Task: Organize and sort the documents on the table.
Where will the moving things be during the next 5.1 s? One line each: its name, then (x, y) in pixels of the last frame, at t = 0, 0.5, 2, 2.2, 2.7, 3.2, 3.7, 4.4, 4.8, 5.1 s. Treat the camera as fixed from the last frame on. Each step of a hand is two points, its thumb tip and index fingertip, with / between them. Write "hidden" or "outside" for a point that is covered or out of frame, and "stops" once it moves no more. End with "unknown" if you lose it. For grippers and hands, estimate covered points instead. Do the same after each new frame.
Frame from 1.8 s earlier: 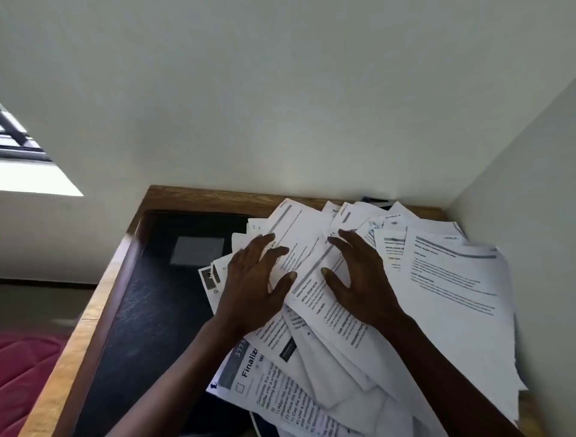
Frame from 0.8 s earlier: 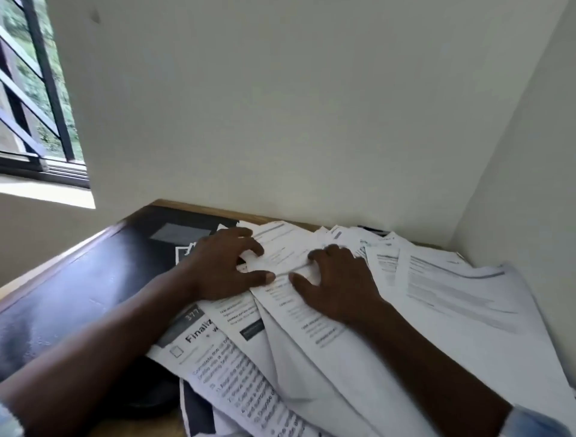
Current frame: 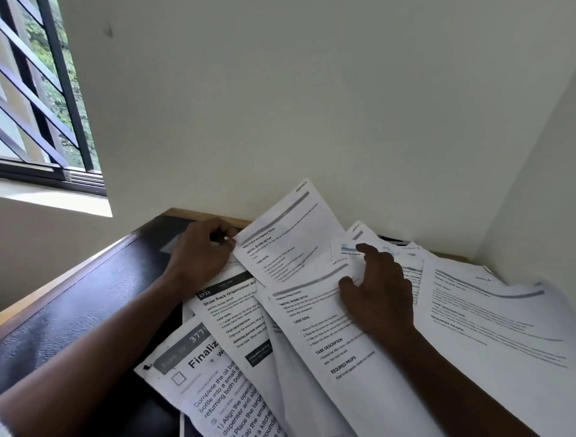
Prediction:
white printed task sheet: (290, 243) (273, 245) (222, 242) (233, 243) (225, 276) (186, 198) (266, 334) (290, 339) (280, 351) (284, 356)
white printed task sheet: (351, 356) (349, 354) (353, 359) (352, 361) (354, 321) (349, 340) (400, 362) (418, 381) (406, 409) (414, 427)
blue-spotted printed sheet: hidden hidden hidden hidden hidden hidden hidden hidden (361, 297) (372, 305)
left hand: (232, 241)/(237, 239) (200, 221)/(210, 214) (171, 223)/(182, 214) (179, 220)/(179, 212) (199, 216)/(190, 207) (145, 214)/(138, 217) (254, 251)/(250, 240) (293, 254)/(299, 256) (279, 256)/(282, 265) (280, 261)/(280, 268)
right hand: (346, 279)/(358, 248) (354, 276)/(343, 257) (349, 270)/(345, 260) (347, 270)/(346, 258) (362, 238)/(358, 236) (357, 265)/(357, 265) (333, 264)/(333, 264) (350, 244)/(347, 262) (364, 273)/(373, 269) (372, 279)/(399, 278)

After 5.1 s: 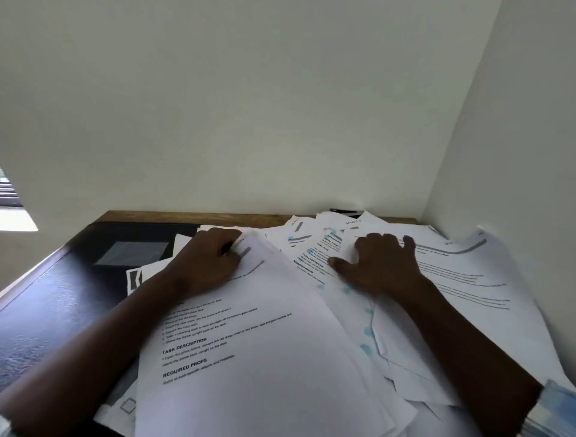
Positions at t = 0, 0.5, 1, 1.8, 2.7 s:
white printed task sheet: (252, 347) (241, 351) (261, 362) (262, 360) (213, 332)
blue-spotted printed sheet: (333, 279) (345, 332) (335, 290) (332, 306) (278, 254)
left hand: (234, 253)/(234, 260) (229, 264)/(248, 263) (274, 272)/(254, 267) (275, 265)/(255, 260) (215, 237)/(224, 231)
right hand: (330, 255)/(356, 249) (285, 271)/(273, 249) (325, 259)/(341, 240) (310, 264)/(314, 238) (335, 223)/(331, 244)

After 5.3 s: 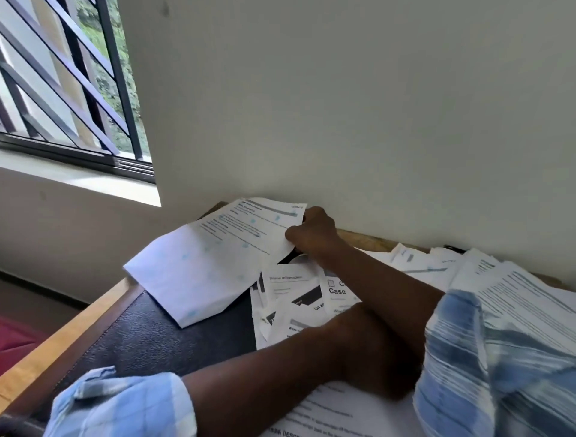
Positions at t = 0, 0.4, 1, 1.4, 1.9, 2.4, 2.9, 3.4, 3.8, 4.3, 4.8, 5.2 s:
white printed task sheet: hidden hidden (345, 419) (364, 407) (393, 391) (397, 392) (382, 386) (382, 388) (379, 395) (381, 386) (372, 382) (318, 367)
white printed task sheet: hidden hidden (437, 349) (449, 325) (475, 334) (476, 335) hidden hidden hidden hidden hidden hidden
blue-spotted printed sheet: (216, 257) (234, 238) stops
white sheet with paragraphs: (531, 311) (531, 311) (540, 378) (540, 371) (568, 410) (572, 404) (572, 427) outside stops
blue-spotted printed sheet: hidden hidden hidden hidden hidden hidden (493, 281) (511, 295) (519, 299) outside outside outside
right hand: (290, 234)/(293, 229) (327, 210)/(342, 192) (497, 314)/(516, 300) (515, 315)/(561, 303) (525, 318)/(573, 303) (568, 311)/(564, 319) (517, 319)/(515, 315) (561, 311)/(566, 315) (566, 319)/outside outside outside (488, 347)/(498, 347)

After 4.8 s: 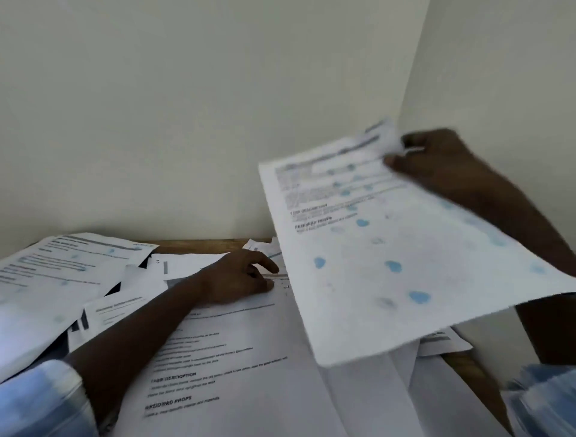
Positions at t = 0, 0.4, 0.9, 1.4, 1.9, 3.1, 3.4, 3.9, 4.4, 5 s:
white printed task sheet: (229, 369) (173, 382) (161, 377) (257, 276) (260, 275) hidden hidden hidden hidden hidden
blue-spotted printed sheet: (387, 243) (309, 380) (266, 379) (251, 378) (247, 377) (259, 360) (258, 364) (254, 360) (258, 358) (211, 366)
blue-spotted printed sheet: hidden (323, 255) (323, 255) (323, 255) (344, 255) (419, 175) (385, 254) (397, 259) (390, 266) (343, 364)
left hand: (274, 286)/(278, 272) (266, 267)/(268, 268) (264, 292)/(271, 272) (260, 298)/(271, 273) (261, 296)/(272, 272) (262, 292)/(266, 273) (264, 282)/(266, 273) (252, 278)/(255, 268) (254, 265)/(253, 260) (250, 274)/(248, 278)
right hand: (384, 156)/(388, 150) (304, 299)/(312, 297) (348, 256)/(367, 256) (357, 265)/(376, 241) (363, 259)/(376, 241) (440, 40)/(433, 37) (382, 135)/(376, 131) (395, 154)/(386, 152) (381, 159)/(373, 155) (277, 271)/(283, 280)

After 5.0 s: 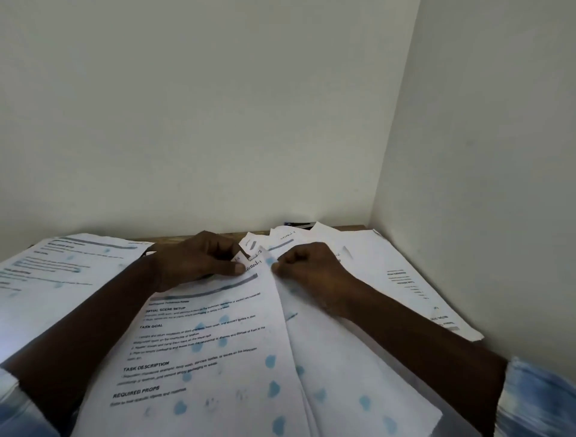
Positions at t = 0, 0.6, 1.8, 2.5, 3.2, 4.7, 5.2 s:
white printed task sheet: hidden hidden (239, 257) (229, 265) (230, 267) hidden hidden
blue-spotted printed sheet: (207, 365) (197, 371) (227, 365) (218, 378) (216, 374) (219, 384) (218, 391)
blue-spotted printed sheet: (342, 360) (335, 370) (318, 324) (299, 322) (300, 322) hidden hidden
blue-spotted printed sheet: hidden (277, 243) (277, 243) (277, 243) (280, 247) (112, 201) (95, 206)
left hand: (244, 269)/(242, 274) (245, 283)/(246, 278) (248, 280)/(242, 280) (232, 290)/(235, 285) (227, 287)/(239, 262) (42, 229)/(38, 229) (19, 235)/(17, 234)
right hand: (273, 265)/(279, 274) (280, 285)/(303, 292) (275, 260)/(284, 267) (297, 243)/(308, 243) (301, 244)/(306, 247) (196, 310)/(207, 290) (219, 285)/(218, 280)

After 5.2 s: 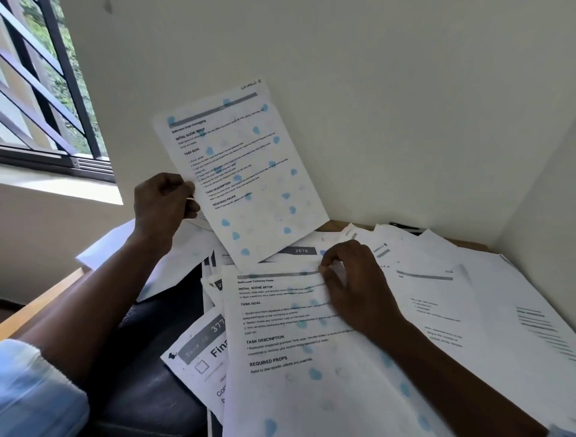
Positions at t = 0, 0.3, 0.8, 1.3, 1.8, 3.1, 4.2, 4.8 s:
blue-spotted printed sheet: (311, 360) (311, 354) (308, 351) (311, 344) (312, 361) (309, 369) (309, 353) (303, 357)
blue-spotted printed sheet: (241, 173) (233, 171) (244, 177) (207, 164) (201, 350) (205, 358) stops
left hand: (189, 186)/(188, 185) (183, 186)/(181, 186) (191, 196)/(191, 195) (149, 181)/(144, 182) (180, 306)/(176, 311) (335, 289)/(297, 255) (313, 263)/(318, 244) (308, 268)/(303, 267)
right hand: (326, 266)/(325, 261) (322, 272)/(325, 269) (319, 273)/(320, 259) (351, 243)/(350, 244) (329, 259)/(325, 257) (342, 284)/(375, 282) (375, 270)/(370, 254) (357, 283)/(356, 279)

